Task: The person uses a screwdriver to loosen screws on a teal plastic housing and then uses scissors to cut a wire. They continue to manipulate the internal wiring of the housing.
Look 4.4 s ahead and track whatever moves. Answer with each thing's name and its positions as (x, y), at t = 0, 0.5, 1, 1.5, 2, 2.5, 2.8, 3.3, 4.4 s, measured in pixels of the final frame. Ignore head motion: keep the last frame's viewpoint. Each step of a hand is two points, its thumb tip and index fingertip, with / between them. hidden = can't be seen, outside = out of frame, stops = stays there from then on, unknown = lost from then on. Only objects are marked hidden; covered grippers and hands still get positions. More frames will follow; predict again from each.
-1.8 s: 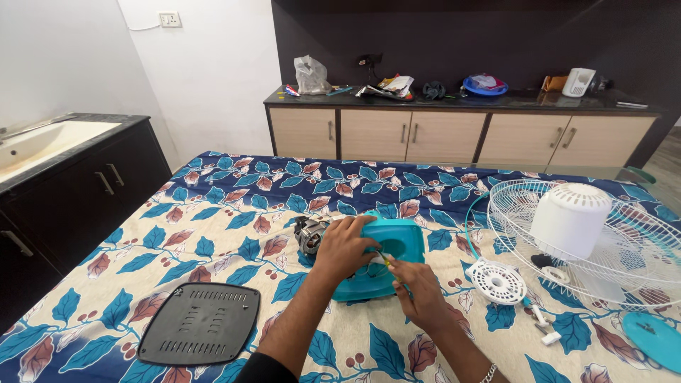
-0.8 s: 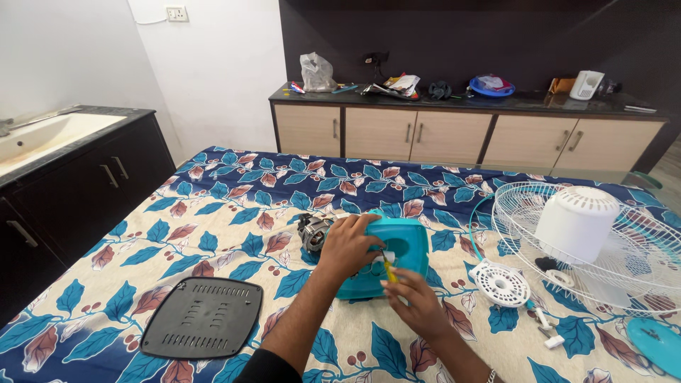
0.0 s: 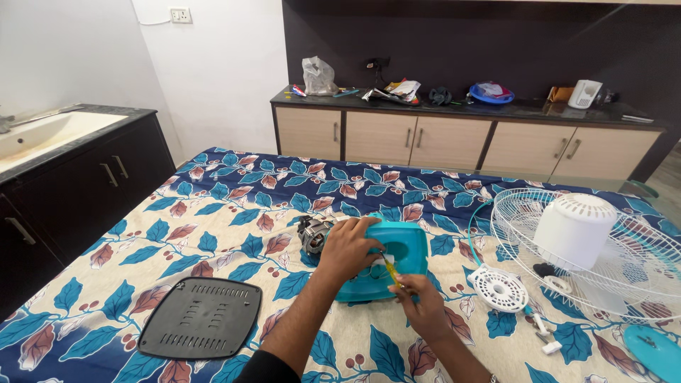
yellow-handled screwdriver: (394, 273) (389, 274) (392, 271) (392, 280) (428, 271) (403, 280) (401, 282) (399, 284) hidden
white cylindrical capacitor with wires: (388, 259) (388, 259) (388, 259) (388, 259) (385, 261) (393, 271) (385, 279) stops
left hand: (378, 259)/(379, 252) (379, 258)/(380, 251) (378, 260)/(380, 250) (379, 259)/(380, 251) (380, 260)/(380, 253) (379, 260)/(380, 252) (361, 244)/(359, 235) (247, 297)/(244, 290) (331, 276)/(323, 260)
right hand: (395, 290)/(396, 279) (386, 299)/(390, 282) (392, 292)/(393, 285) (398, 296)/(391, 275) (422, 271)/(418, 269) (389, 282)/(401, 263) (389, 284)/(400, 265) (390, 289)/(398, 274) (394, 294)/(400, 275)

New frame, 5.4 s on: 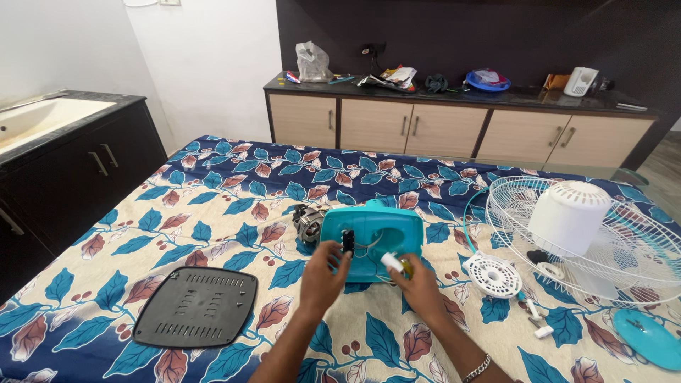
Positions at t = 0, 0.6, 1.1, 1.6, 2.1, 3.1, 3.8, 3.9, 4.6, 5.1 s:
yellow-handled screwdriver: (406, 267) (411, 269) (431, 283) (450, 292) stops
white cylindrical capacitor with wires: (392, 263) (392, 286) (385, 298) hidden hidden hidden hidden hidden (413, 321) (416, 320)
left hand: (348, 259)/(338, 251) (378, 273)/(376, 257) (383, 281)/(379, 262) (378, 279)/(375, 260) (371, 275)/(377, 254) (370, 276)/(373, 268) (377, 279)/(376, 270) (376, 276)/(376, 273) (373, 281)/(373, 275) (369, 269)/(376, 278)
right hand: (390, 269)/(399, 263) (395, 267)/(409, 269) (424, 291)/(434, 276) (370, 291)/(371, 278) (390, 274)/(384, 284) (406, 260)/(397, 262) (387, 278)/(382, 276) (386, 279)/(383, 273) (387, 276)/(386, 289) (388, 285)/(386, 276)

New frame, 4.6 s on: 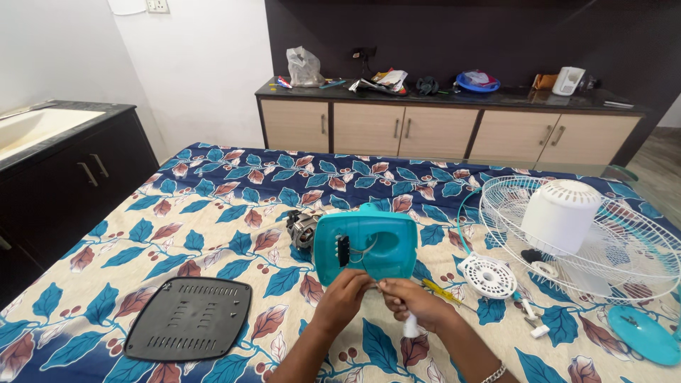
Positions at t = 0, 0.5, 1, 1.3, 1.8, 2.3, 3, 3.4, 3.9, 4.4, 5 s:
left hand: (370, 286)/(370, 279) (366, 274)/(373, 282) (371, 280)/(373, 285) (372, 297)/(371, 294) (369, 274)/(378, 286) (372, 283)/(377, 290) (366, 273)/(372, 283) (372, 284)/(375, 286) (370, 284)/(372, 275) (368, 278)/(370, 285) (369, 277)/(372, 281)
right hand: (384, 281)/(384, 293) (385, 290)/(383, 280) (385, 287)/(384, 279) (386, 292)/(387, 299) (386, 287)/(384, 280) (386, 290)/(386, 283) (387, 285)/(385, 279) (386, 289)/(385, 283) (385, 282)/(384, 288) (382, 288)/(381, 282) (385, 286)/(384, 280)

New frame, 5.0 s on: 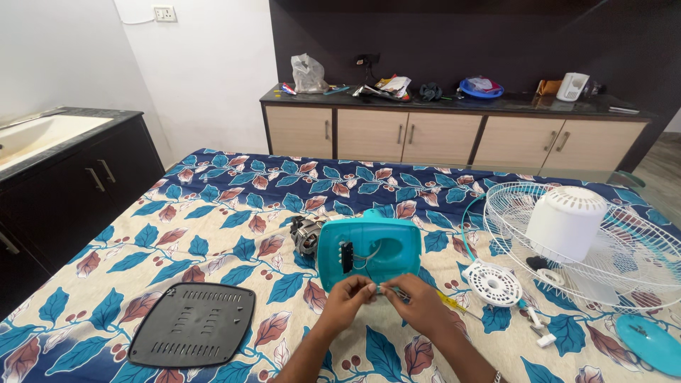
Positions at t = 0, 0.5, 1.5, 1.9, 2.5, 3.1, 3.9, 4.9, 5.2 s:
white cylindrical capacitor with wires: hidden (411, 329) (403, 331) (392, 316) (386, 308) (390, 311) (401, 321) stops
left hand: (372, 285)/(375, 289) (367, 286)/(367, 278) (368, 287)/(368, 281) (380, 299)/(377, 284) (368, 284)/(371, 278) (368, 285)/(371, 283) (348, 274)/(353, 271) (372, 300)/(369, 294) (363, 280)/(372, 288)
right hand: (387, 294)/(387, 288) (384, 290)/(383, 294) (384, 289)/(384, 296) (382, 289)/(375, 288) (391, 278)/(383, 275) (378, 292)/(374, 284) (387, 284)/(387, 285) (381, 300)/(381, 299) (385, 297)/(384, 292)

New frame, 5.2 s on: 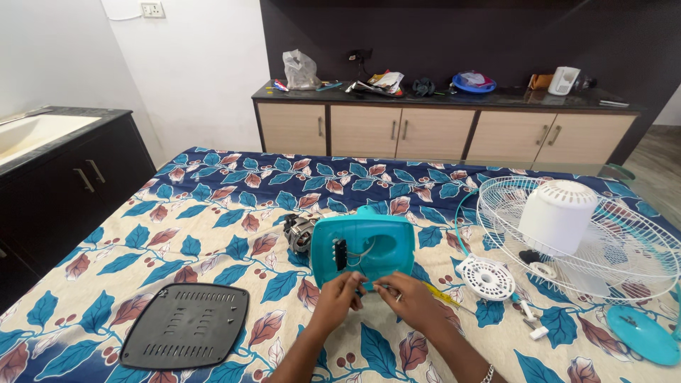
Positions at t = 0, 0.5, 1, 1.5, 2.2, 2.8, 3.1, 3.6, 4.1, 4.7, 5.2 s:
white cylindrical capacitor with wires: (390, 315) (391, 315) (391, 315) hidden hidden hidden hidden (409, 322) hidden hidden hidden
left hand: (356, 274)/(366, 282) (366, 285)/(366, 301) (367, 292)/(364, 288) (361, 278)/(369, 295) (368, 293)/(365, 290) (356, 274)/(365, 297) (369, 292)/(367, 299) (371, 301)/(373, 299) (364, 279)/(372, 301) (372, 301)/(368, 294) (367, 284)/(374, 305)
right hand: (379, 290)/(378, 285) (382, 294)/(372, 287) (378, 294)/(376, 297) (380, 292)/(378, 284) (376, 297)/(376, 296) (380, 294)/(375, 289) (381, 294)/(375, 290) (383, 297)/(385, 299) (386, 295)/(383, 289) (381, 296)/(384, 298) (385, 293)/(382, 287)

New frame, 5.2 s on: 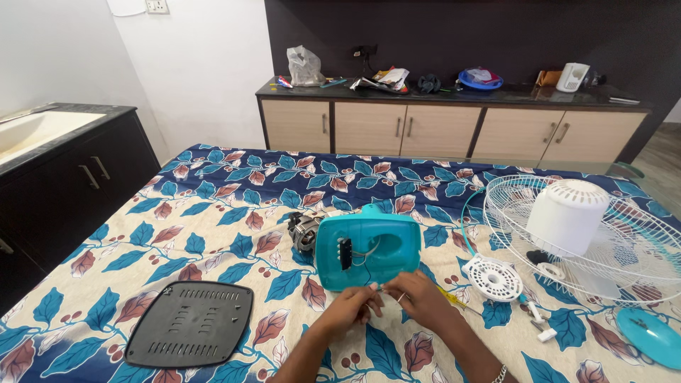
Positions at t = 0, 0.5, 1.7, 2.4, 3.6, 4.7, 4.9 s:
left hand: (373, 285)/(379, 306) (383, 297)/(380, 302) (379, 291)/(378, 299) (372, 299)/(369, 295) (369, 282)/(374, 295) (363, 275)/(368, 297) (364, 282)/(370, 298)

